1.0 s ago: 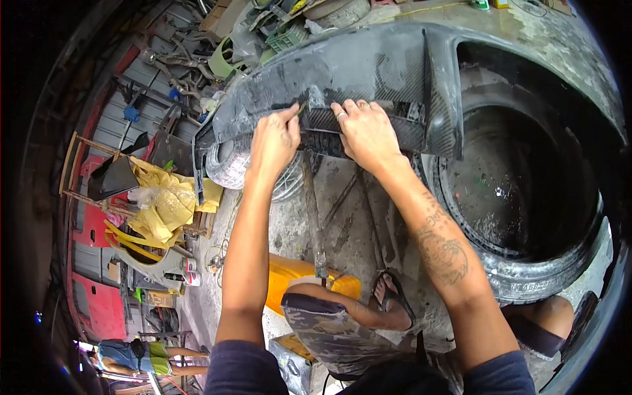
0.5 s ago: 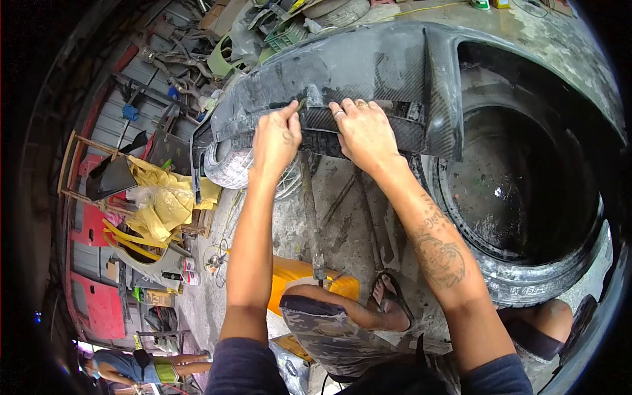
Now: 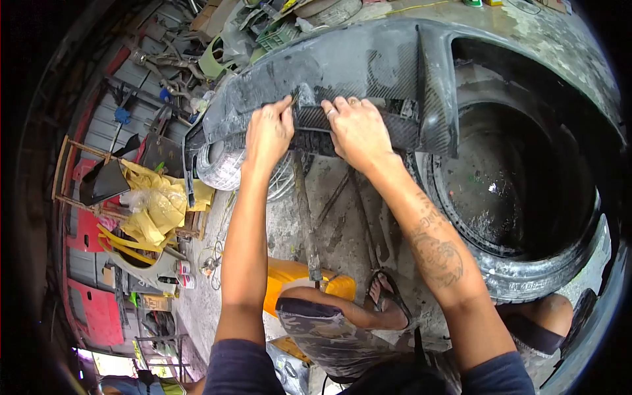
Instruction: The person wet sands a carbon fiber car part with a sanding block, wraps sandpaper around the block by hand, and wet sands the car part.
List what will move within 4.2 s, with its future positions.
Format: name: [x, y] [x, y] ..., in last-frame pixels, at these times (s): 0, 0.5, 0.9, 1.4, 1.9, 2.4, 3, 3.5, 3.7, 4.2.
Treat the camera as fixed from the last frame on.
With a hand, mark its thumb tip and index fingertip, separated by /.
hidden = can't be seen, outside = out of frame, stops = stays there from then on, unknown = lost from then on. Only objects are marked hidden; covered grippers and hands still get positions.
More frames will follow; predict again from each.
small sandpaper-wrapped sanding block: [293, 99] [286, 98] [292, 103] [289, 106] [271, 103] [286, 101] [291, 105] [290, 103] [291, 104] [250, 110]
left hand: [291, 103]/[293, 94] [277, 104]/[277, 96] [284, 110]/[284, 99] [282, 115]/[283, 105] [265, 106]/[266, 98] [280, 111]/[281, 101] [278, 111]/[278, 101] [281, 111]/[283, 102] [285, 116]/[286, 107] [246, 114]/[246, 106]

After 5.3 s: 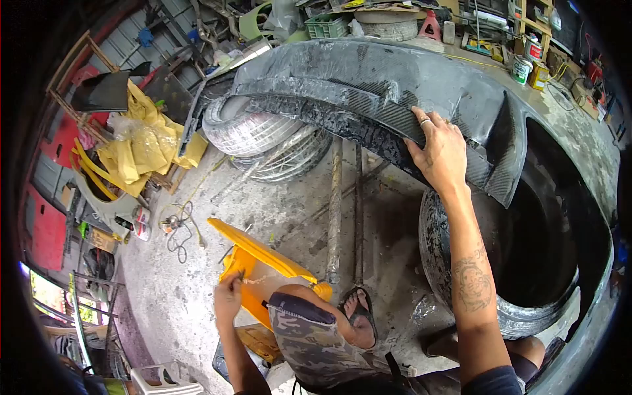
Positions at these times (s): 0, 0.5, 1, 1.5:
small sandpaper-wrapped sanding block: [240, 276] [342, 93] [324, 90] [364, 98]
left hand: [236, 276]/[240, 269] [342, 102]/[338, 85] [329, 92]/[328, 87] [364, 103]/[365, 95]

